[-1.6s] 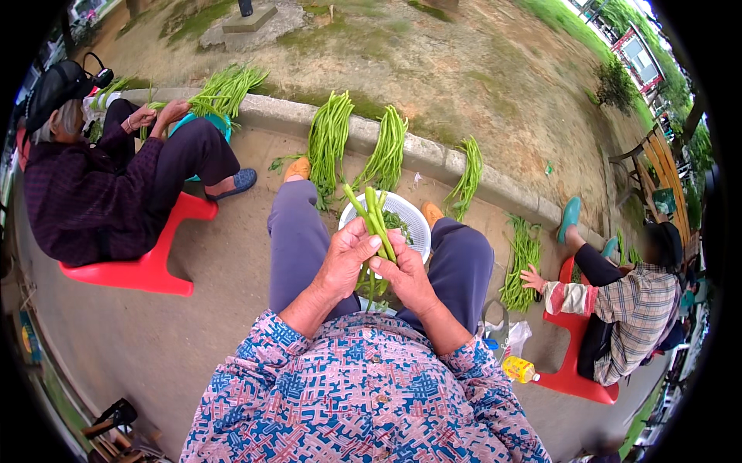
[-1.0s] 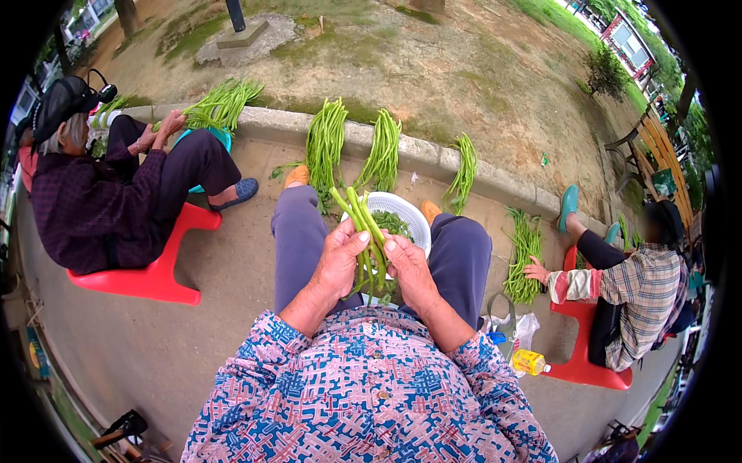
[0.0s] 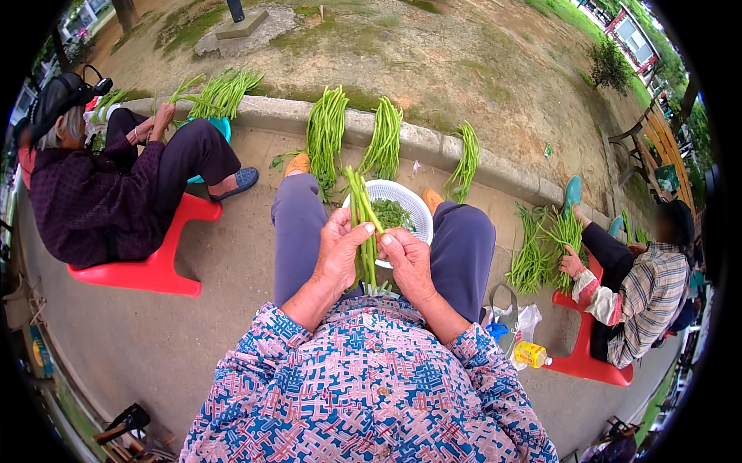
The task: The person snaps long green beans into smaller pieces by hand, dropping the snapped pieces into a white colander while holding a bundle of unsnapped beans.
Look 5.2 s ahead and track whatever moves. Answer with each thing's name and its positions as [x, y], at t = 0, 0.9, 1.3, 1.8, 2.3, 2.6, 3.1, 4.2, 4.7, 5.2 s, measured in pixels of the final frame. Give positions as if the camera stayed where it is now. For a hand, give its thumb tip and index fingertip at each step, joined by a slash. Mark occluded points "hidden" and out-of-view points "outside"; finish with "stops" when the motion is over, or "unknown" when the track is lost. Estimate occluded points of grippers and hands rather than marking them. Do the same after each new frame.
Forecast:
small bunch of green stalks: [365, 229] [377, 231] [378, 230] [373, 233] [344, 236] [332, 235] [358, 243] [354, 231] stops
left hand: [368, 224]/[363, 215] [381, 234]/[376, 220] [380, 236]/[377, 222] [370, 228]/[370, 224] [334, 209]/[337, 207] [324, 206]/[323, 203] [364, 222]/[361, 218] [370, 225]/[367, 219] [370, 225]/[368, 221] [366, 221]/[373, 214]
right hand: [384, 238]/[378, 242] [389, 232]/[380, 226] [387, 230]/[380, 229] [394, 228]/[391, 232] [430, 216]/[424, 217] [463, 210]/[459, 210] [371, 246]/[369, 253] [384, 248]/[374, 250] [386, 252]/[375, 254] [458, 217]/[445, 228]

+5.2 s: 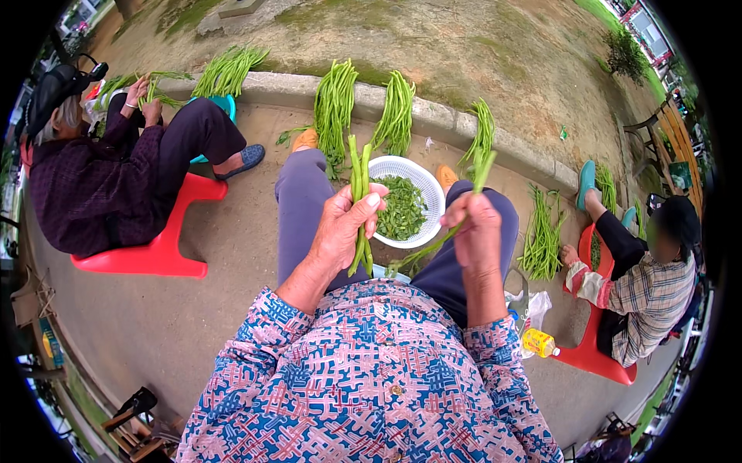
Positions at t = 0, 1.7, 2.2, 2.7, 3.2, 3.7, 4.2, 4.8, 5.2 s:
small bunch of green stalks: [361, 208] [398, 223] [384, 223] [450, 211] [480, 211] [504, 208] [500, 206] [401, 207] [397, 211]
left hand: [376, 200]/[382, 192] [368, 199]/[394, 179] [376, 208]/[398, 188] [371, 201]/[388, 191] [369, 204]/[382, 198] [345, 187]/[361, 183] [286, 163]/[306, 154] [386, 212]/[394, 199] [393, 229]/[398, 212]
right hand: [475, 197]/[460, 209] [432, 210]/[415, 210] [381, 227]/[376, 219] [465, 180]/[454, 186] [502, 176]/[495, 180] [532, 175]/[526, 180] [526, 180]/[515, 181] [401, 205]/[394, 201] [395, 210]/[388, 205]

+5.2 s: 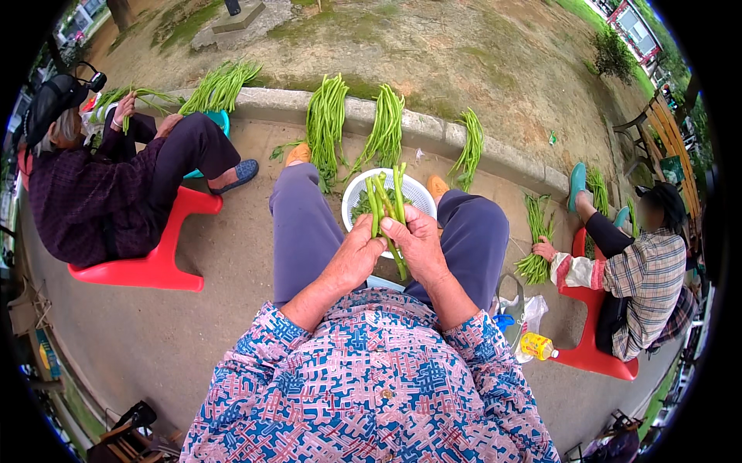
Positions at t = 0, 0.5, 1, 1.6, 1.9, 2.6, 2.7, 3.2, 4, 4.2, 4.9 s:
small bunch of green stalks: [387, 220] [381, 214] [380, 221] [371, 225] [372, 225] [359, 225] [354, 223] [281, 218] [269, 222] [263, 220] [270, 213]
left hand: [384, 238]/[388, 221] [388, 242]/[383, 209] [373, 225]/[383, 205] [369, 218]/[372, 209] [370, 220]/[375, 209] [359, 209]/[373, 212] [349, 203]/[362, 205] [212, 180]/[227, 175] [192, 189]/[204, 187] [188, 189]/[200, 187] [211, 179]/[228, 171]
right hand: [385, 219]/[378, 215] [376, 225]/[371, 215] [377, 232]/[370, 224] [368, 237]/[360, 231] [368, 238]/[361, 233] [357, 252]/[350, 244] [355, 259]/[352, 253] [380, 258]/[372, 265] [399, 234]/[386, 247] [399, 249]/[391, 247] [406, 236]/[400, 234]

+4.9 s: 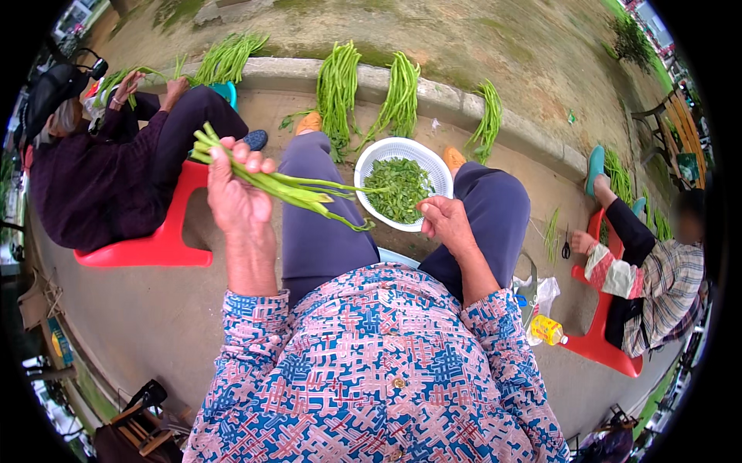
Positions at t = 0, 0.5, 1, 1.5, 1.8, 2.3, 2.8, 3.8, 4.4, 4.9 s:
small bunch of green stalks: [276, 185] [333, 183] [346, 184] [338, 190] [344, 195] [346, 190] [348, 187] [362, 186] [452, 152] [612, 162]
left hand: [212, 152]/[229, 142] [308, 152]/[325, 149] [340, 163]/[351, 158] [322, 162]/[336, 156] [305, 158]/[319, 154] [308, 153]/[323, 151] [332, 158]/[338, 148] [336, 148]/[344, 142] [355, 158]/[353, 143] [311, 180]/[308, 161]
right hand: [423, 209]/[417, 207] [352, 211]/[350, 182] [357, 221]/[361, 214] [355, 224]/[350, 213] [353, 218]/[356, 191] [360, 213]/[363, 182] [363, 211]/[366, 180] [378, 213]/[383, 191] [456, 166]/[455, 159] [605, 166]/[607, 157]

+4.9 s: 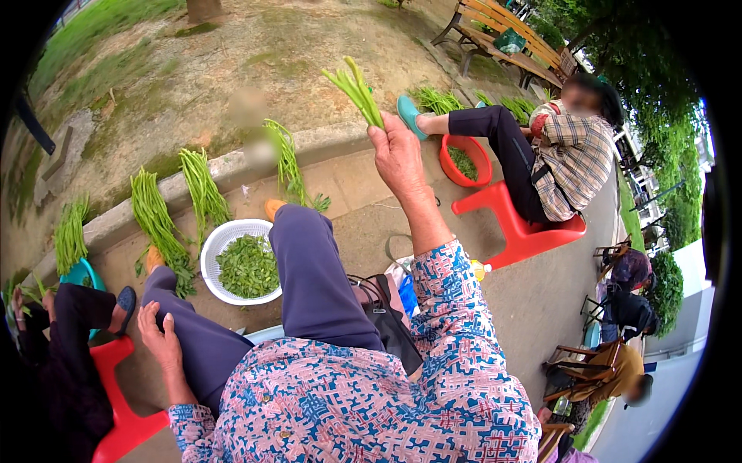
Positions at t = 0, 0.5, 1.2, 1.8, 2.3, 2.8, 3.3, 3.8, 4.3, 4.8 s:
small bunch of green stalks: [376, 122] [348, 201] [346, 202] [333, 176] [318, 151] [295, 137] [297, 142] [297, 147] [305, 145] hidden
left hand: [166, 318]/[155, 305] [174, 313]/[160, 297] [168, 283]/[159, 277] [206, 266]/[198, 255] [221, 257]/[215, 246] [223, 258]/[219, 244] stops
right hand: [369, 132]/[369, 121] [343, 202]/[343, 198] [345, 206]/[347, 205] [336, 182]/[337, 182] [313, 150]/[314, 151] [290, 133]/[291, 133] [293, 142]/[297, 140] [299, 145]/[299, 139] [311, 147]/[310, 142] [305, 145]/[302, 142]

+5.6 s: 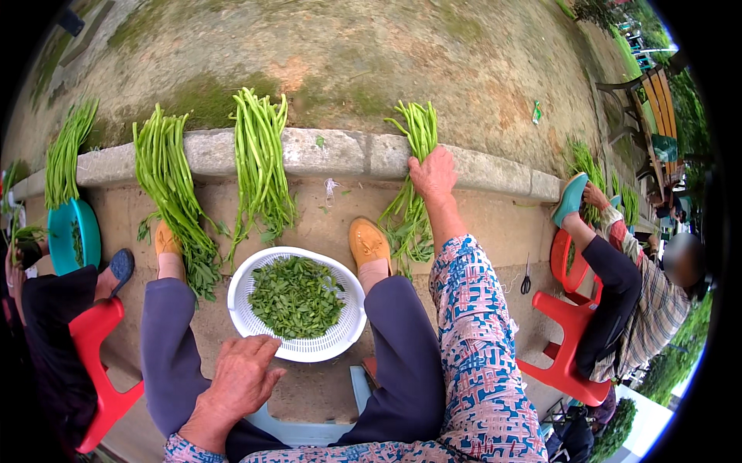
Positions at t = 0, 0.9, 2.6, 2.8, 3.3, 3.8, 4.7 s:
left hand: [280, 374]/[277, 343] [279, 377]/[276, 346] [278, 377]/[275, 346] [279, 378]/[276, 347] [279, 379]/[274, 349] [275, 388]/[270, 358] [266, 403]/[259, 371]
right hand: [412, 159]/[436, 155] [409, 179]/[434, 173] [426, 161]/[433, 161] [431, 159]/[436, 160] [432, 160]/[437, 157] [312, 156]/[318, 158] [296, 147]/[295, 146]

